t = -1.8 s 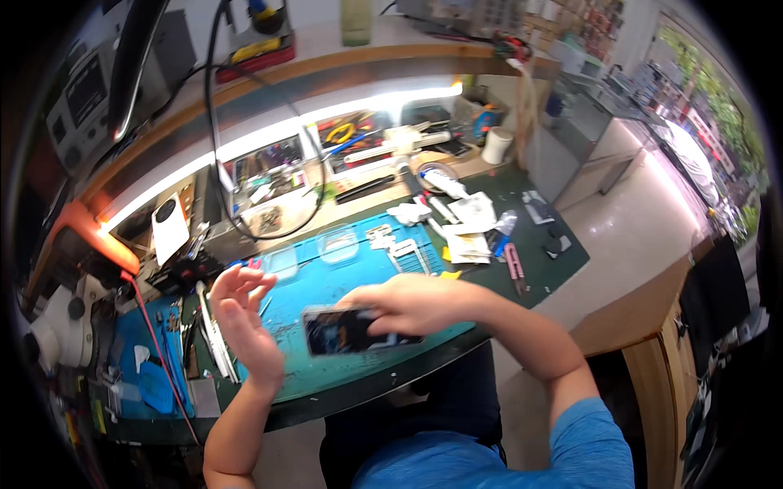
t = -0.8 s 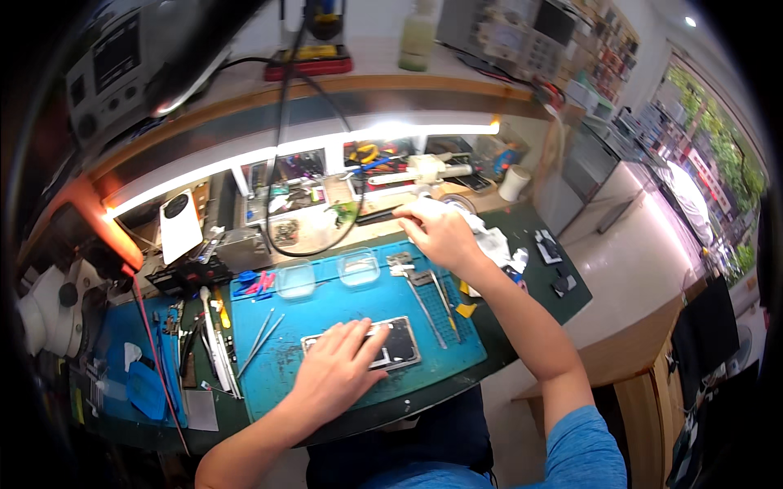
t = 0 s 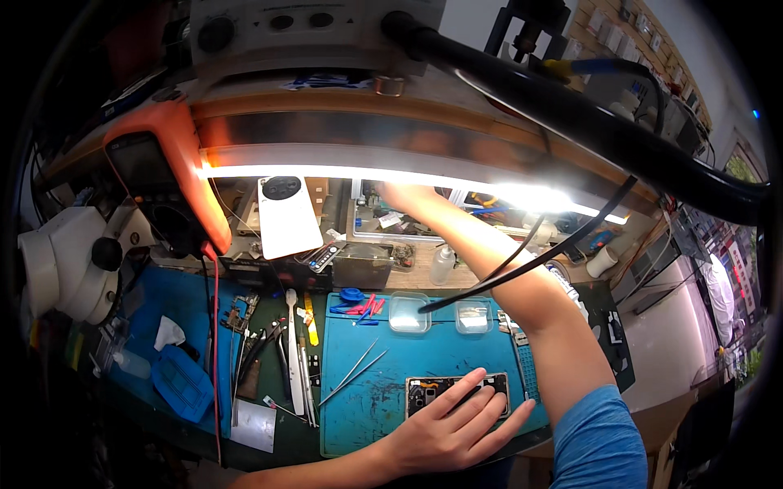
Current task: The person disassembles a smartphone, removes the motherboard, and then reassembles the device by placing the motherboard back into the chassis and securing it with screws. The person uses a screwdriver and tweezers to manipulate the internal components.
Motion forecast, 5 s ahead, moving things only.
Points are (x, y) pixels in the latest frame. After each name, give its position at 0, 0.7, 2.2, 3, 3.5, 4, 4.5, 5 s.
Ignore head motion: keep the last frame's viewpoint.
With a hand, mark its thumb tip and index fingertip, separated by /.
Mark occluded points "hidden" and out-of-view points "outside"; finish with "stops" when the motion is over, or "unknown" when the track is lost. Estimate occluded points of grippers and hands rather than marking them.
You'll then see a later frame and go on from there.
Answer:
precision screwdriver: hidden hidden hidden (513, 332) (487, 359) (475, 365) (481, 366) (483, 363)
left hand: (495, 424)/(529, 399) (502, 424)/(531, 397) (396, 438)/(417, 371) (397, 339)/(403, 327) (386, 324)/(388, 317) (412, 349)/(421, 333) (452, 370)/(462, 322) (457, 384)/(470, 334)
right hand: (377, 172)/(380, 160) (373, 184)/(376, 190) (482, 343)/(487, 312) (508, 328)/(525, 288) (471, 366)/(476, 333) (464, 377)/(466, 348) (470, 370)/(472, 338) (468, 381)/(468, 338)

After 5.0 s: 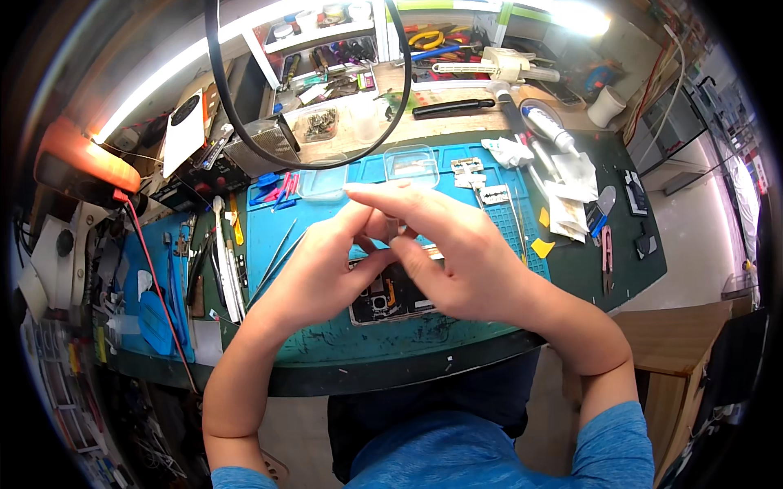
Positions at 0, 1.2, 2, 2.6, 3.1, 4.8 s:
precision screwdriver: (399, 230) (468, 153) (375, 233) (361, 247) hidden (381, 230)
left hand: (397, 264)/(400, 194) (400, 185)/(402, 166) (354, 266)/(366, 252) (356, 271)/(368, 252) (371, 248)/(365, 194) (377, 206)/(386, 189)
right hand: (390, 257)/(353, 194) (465, 153)/(464, 93) (380, 237)/(342, 183) (371, 249)/(325, 216) (354, 241)/(303, 202) (385, 238)/(345, 188)

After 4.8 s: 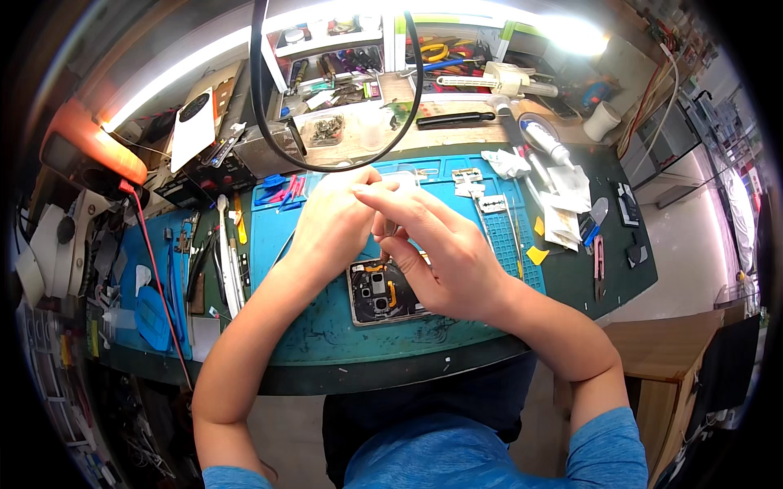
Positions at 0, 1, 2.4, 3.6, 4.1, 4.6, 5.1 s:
precision screwdriver: (389, 232) (387, 240) (421, 247) (401, 272) (394, 267) (417, 265) (412, 279)
left hand: (382, 211)/(391, 195) (380, 272)/(377, 194) (377, 203)/(384, 185) (406, 299)/(412, 239) (406, 298)/(416, 222) (400, 295)/(391, 274) (387, 202)/(390, 183)
right hand: (391, 240)/(359, 190) (380, 246)/(338, 203) (420, 253)/(395, 200) (399, 291)/(367, 244) (409, 281)/(368, 238) (418, 268)/(394, 219) (411, 287)/(373, 240)

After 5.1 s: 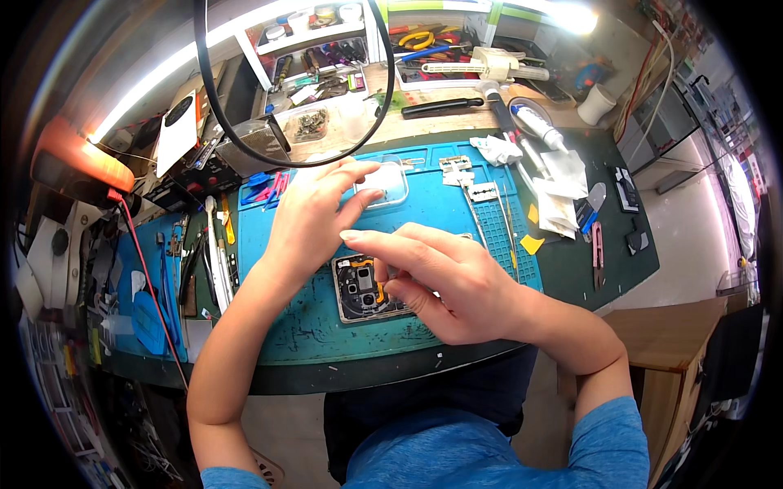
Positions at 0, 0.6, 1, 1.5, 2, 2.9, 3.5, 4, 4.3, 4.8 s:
precision screwdriver: (394, 274) (393, 279) (392, 283) (391, 287) (388, 285) (384, 282) (365, 293) (348, 303) (349, 304) (355, 297)
left hand: (372, 195)/(373, 175) (379, 310)/(397, 251) (403, 313)/(408, 224) (396, 319)/(401, 232) (403, 323)/(401, 257) (369, 202)/(371, 187) (355, 330)/(353, 264) (362, 320)/(356, 240) (363, 322)/(361, 239) (369, 327)/(360, 278)
right hand: (395, 282)/(351, 235) (386, 315)/(344, 294) (391, 311)/(339, 285) (391, 305)/(345, 265) (392, 294)/(342, 262) (384, 291)/(343, 247) (356, 329)/(309, 304) (356, 310)/(298, 281) (360, 309)/(301, 277) (364, 303)/(303, 275)

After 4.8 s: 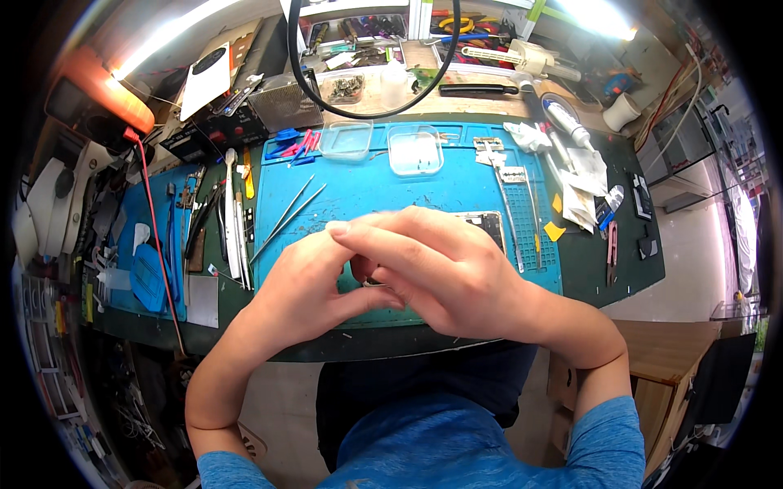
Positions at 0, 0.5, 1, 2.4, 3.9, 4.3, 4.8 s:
precision screwdriver: (388, 257) (396, 250) (427, 208) (430, 198) (371, 218) (380, 207) (377, 208)
left hand: (389, 295)/(386, 243) (372, 287)/(373, 276) (371, 294)/(375, 283) (394, 158)/(401, 144) (371, 245)/(375, 180) (371, 240)/(377, 164) (375, 237)/(379, 195)
right hand: (392, 267)/(338, 226) (405, 255)/(360, 203) (423, 214)/(397, 153) (423, 206)/(413, 141) (373, 237)/(333, 192) (375, 228)/(332, 175) (379, 219)/(333, 168)

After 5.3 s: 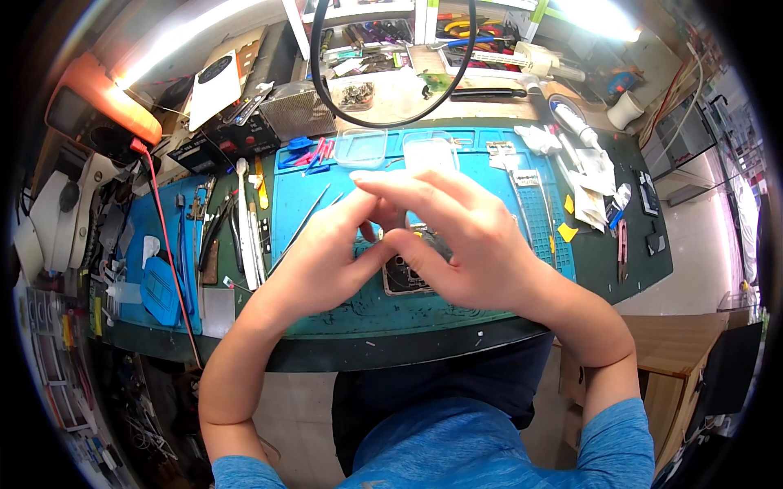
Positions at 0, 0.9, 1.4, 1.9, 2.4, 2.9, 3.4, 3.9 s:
precision screwdriver: (405, 221) (458, 178) (415, 194) (404, 199) (388, 201) (382, 192) (384, 199) (419, 174)
left hand: (406, 252)/(399, 213) (410, 180)/(408, 175) (375, 211)/(383, 199) (374, 235)/(382, 223) (381, 218)/(378, 164) (390, 220)/(385, 144) (390, 226)/(386, 167) (393, 222)/(381, 211)
right hand: (398, 237)/(359, 181) (442, 187)/(445, 118) (408, 209)/(388, 147) (399, 211)/(373, 156) (378, 216)/(339, 166) (388, 207)/(344, 150) (389, 207)/(344, 145) (423, 171)/(405, 99)

